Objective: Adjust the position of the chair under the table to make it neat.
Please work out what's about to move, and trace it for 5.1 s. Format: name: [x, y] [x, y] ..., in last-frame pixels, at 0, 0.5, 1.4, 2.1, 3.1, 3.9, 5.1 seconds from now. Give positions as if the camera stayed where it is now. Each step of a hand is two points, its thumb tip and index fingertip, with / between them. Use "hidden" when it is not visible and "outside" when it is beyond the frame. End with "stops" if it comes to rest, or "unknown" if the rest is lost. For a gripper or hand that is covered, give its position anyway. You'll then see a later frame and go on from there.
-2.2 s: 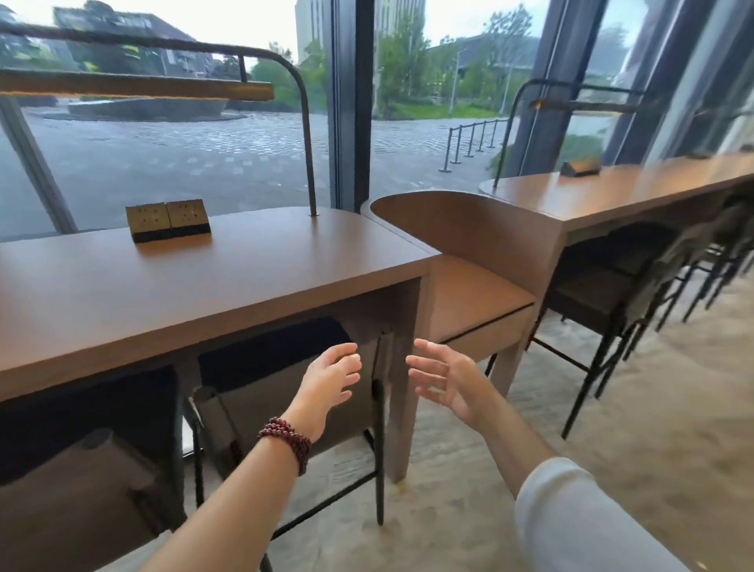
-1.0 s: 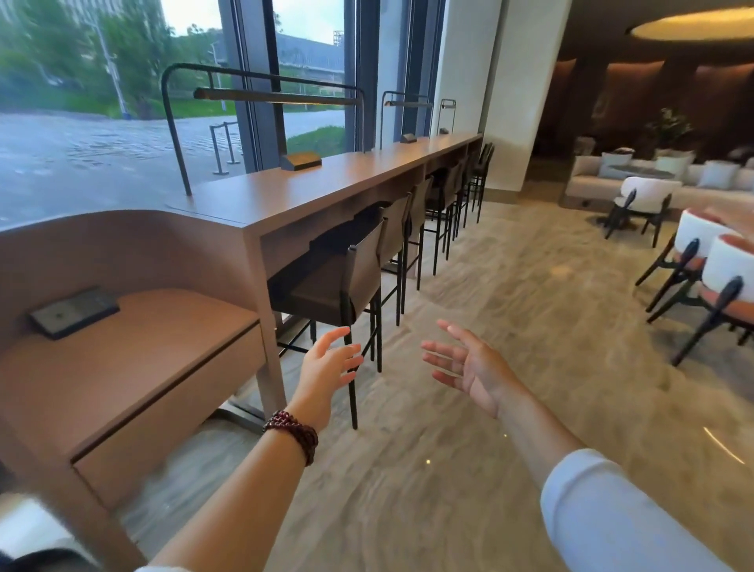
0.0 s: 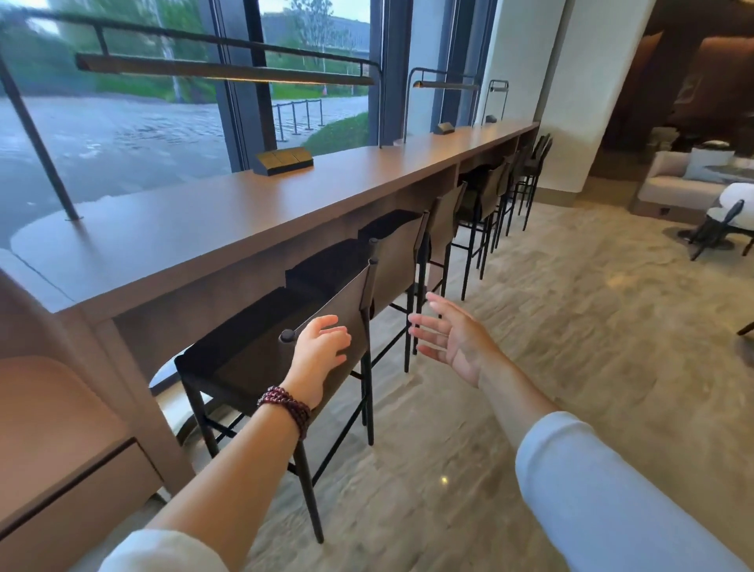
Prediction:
bar chair with black seat and brown back: [277, 360] [277, 360] [299, 353] [287, 350] [267, 344] [273, 346] [261, 354]
left hand: [347, 336]/[339, 318] [357, 284]/[347, 272] [295, 337]/[290, 341] [263, 331]/[252, 335] [233, 322]/[227, 324] [254, 353]/[256, 331] [356, 236]/[350, 227]
right hand: [431, 301]/[424, 293] [406, 253]/[401, 248] [371, 273]/[355, 273] [351, 272]/[348, 274] [330, 268]/[321, 266] [342, 296]/[335, 284] [387, 235]/[374, 227]

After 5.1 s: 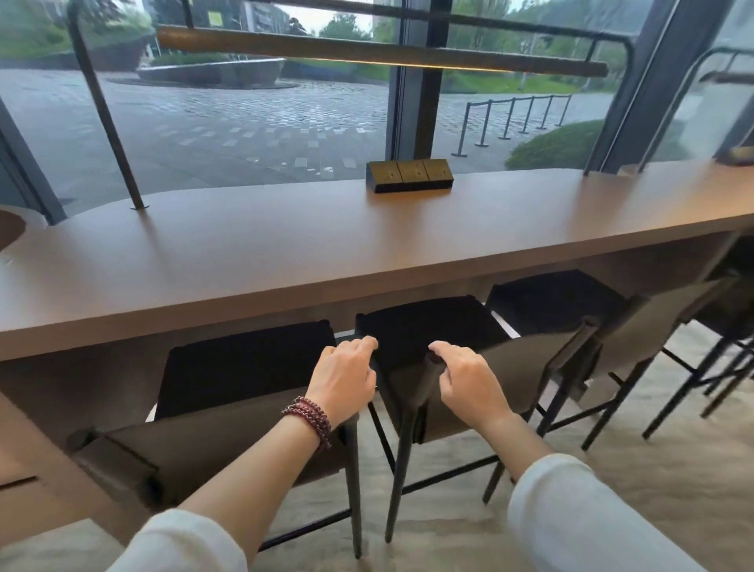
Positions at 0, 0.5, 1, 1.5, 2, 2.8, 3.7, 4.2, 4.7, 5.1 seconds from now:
left hand: [371, 357]/[377, 332] [488, 357]/[490, 330] [459, 364]/[458, 348] [450, 357]/[448, 342] [446, 353]/[443, 339] [477, 349]/[470, 327] [678, 300]/[672, 282] [667, 294]/[661, 273] [658, 298]/[651, 298] [653, 296]/[647, 297]
right hand: [447, 368]/[431, 342] [567, 358]/[548, 330] [554, 344]/[540, 333] [573, 367]/[566, 352] [551, 345]/[545, 337] [551, 328]/[537, 312] [731, 300]/[715, 282] [713, 282]/[695, 263] [711, 284]/[695, 287] [706, 286]/[701, 290]

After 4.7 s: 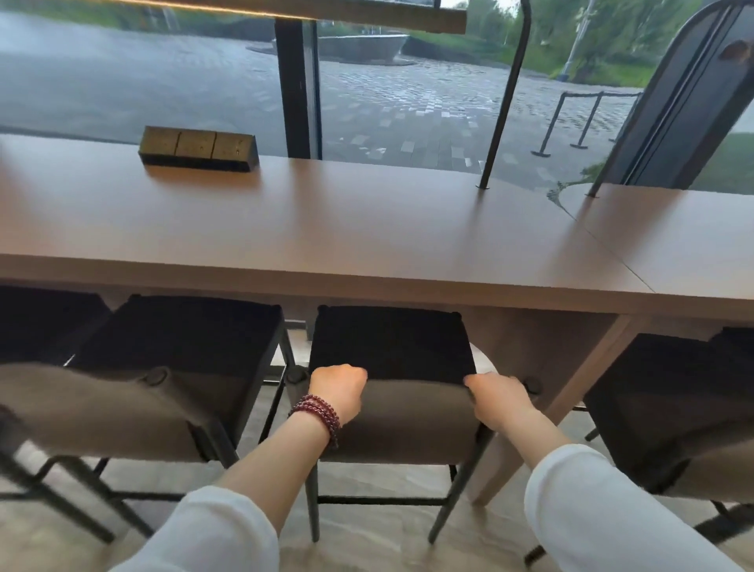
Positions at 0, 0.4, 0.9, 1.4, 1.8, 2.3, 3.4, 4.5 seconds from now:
bar chair with black seat and brown back: [395, 395] [392, 398] [389, 400] [390, 400] [390, 399] [623, 393] stops
bar chair with black seat and brown back: [683, 425] [683, 425] [683, 425] [683, 425] [683, 425] [683, 425] [683, 425] [740, 429]
left hand: [346, 386]/[353, 382] [327, 380]/[339, 379] [316, 380]/[332, 377] [313, 386]/[327, 374] [328, 373]/[341, 338] [495, 378]/[509, 345] outside outside
right hand: [484, 391]/[469, 388] [476, 391]/[472, 396] [476, 398]/[466, 398] [471, 395]/[469, 395] [478, 399]/[459, 365] [615, 404]/[606, 365] outside outside

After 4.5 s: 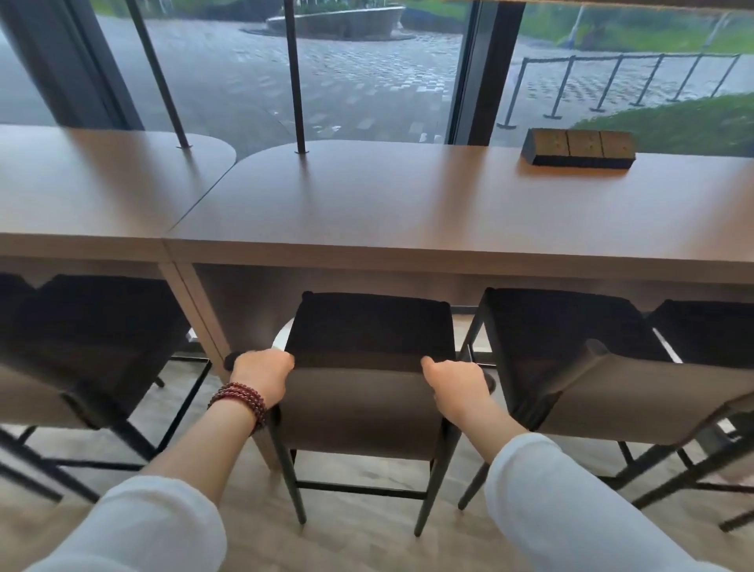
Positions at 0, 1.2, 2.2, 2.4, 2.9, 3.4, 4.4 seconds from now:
bar chair with black seat and brown back: [368, 383] [364, 359] [365, 357] [365, 358] [367, 355] [349, 348] [349, 348]
bar chair with black seat and brown back: [595, 372] [595, 372] [595, 372] [595, 372] [595, 372] [595, 372] [573, 374]
left hand: [275, 369]/[287, 364] [289, 329]/[294, 327] [292, 326]/[299, 324] [289, 324]/[294, 324] [302, 336]/[314, 320] [498, 327]/[509, 296] [627, 363]/[634, 352]
right hand: [443, 384]/[427, 354] [445, 345]/[431, 341] [450, 335]/[434, 327] [447, 339]/[430, 333] [445, 344]/[428, 320] [527, 334]/[524, 307] [746, 385]/[717, 358]

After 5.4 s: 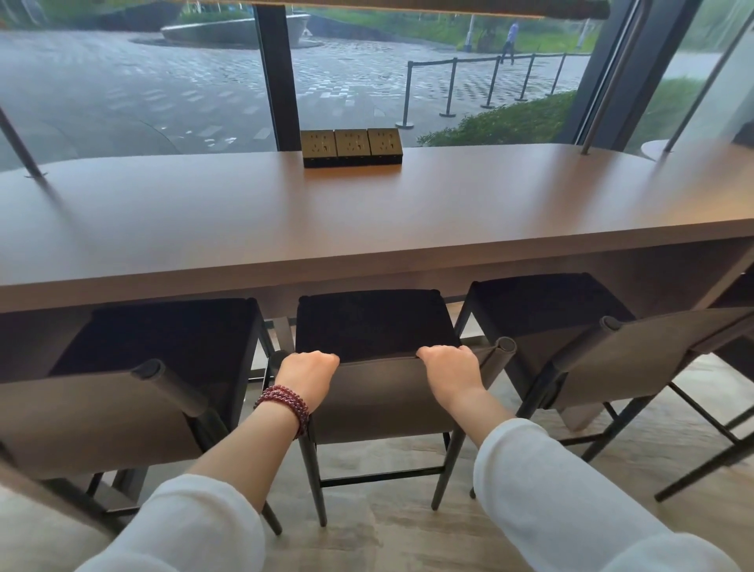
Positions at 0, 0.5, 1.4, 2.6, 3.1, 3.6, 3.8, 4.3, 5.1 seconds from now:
bar chair with black seat and brown back: [377, 372] [379, 374] [396, 365] stops
bar chair with black seat and brown back: [583, 340] [583, 340] [583, 340] [581, 351] [576, 349] [573, 348] [571, 349] [566, 348] [567, 345]
left hand: [312, 366]/[327, 361] [336, 375]/[344, 360] [665, 330]/[662, 304] [629, 330]/[623, 327] [629, 334]/[620, 329] [620, 332]/[614, 331] [619, 332]/[616, 333] [631, 339]/[620, 323] outside
right hand: [438, 361]/[422, 350] [442, 363]/[425, 348] [717, 345]/[692, 309] [688, 323]/[674, 320] [714, 325]/[688, 311] [732, 316]/[707, 312] [729, 314]/[705, 310] [731, 319]/[709, 312] outside

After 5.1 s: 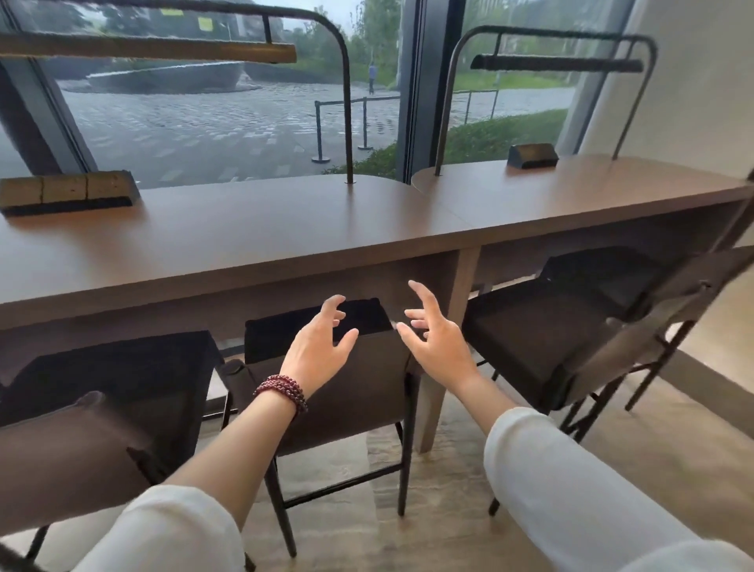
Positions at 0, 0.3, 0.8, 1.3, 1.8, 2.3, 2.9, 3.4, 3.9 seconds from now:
bar chair with black seat and brown back: [560, 342] [560, 342] [560, 342] [560, 342] [560, 342] [560, 342] [565, 335] [550, 324] [556, 308]
left hand: [357, 327]/[342, 292] [429, 337]/[419, 298] [633, 325]/[617, 287] [715, 313]/[694, 277] [667, 267]/[641, 264] [649, 310]/[658, 324] [622, 317]/[617, 311] [569, 305]/[570, 300] [571, 294]/[554, 293]
right hand: [396, 323]/[412, 279] [475, 337]/[498, 294] [679, 330]/[705, 289] outside [730, 273]/[738, 272] [682, 289]/[682, 296] [670, 298]/[665, 293] unknown

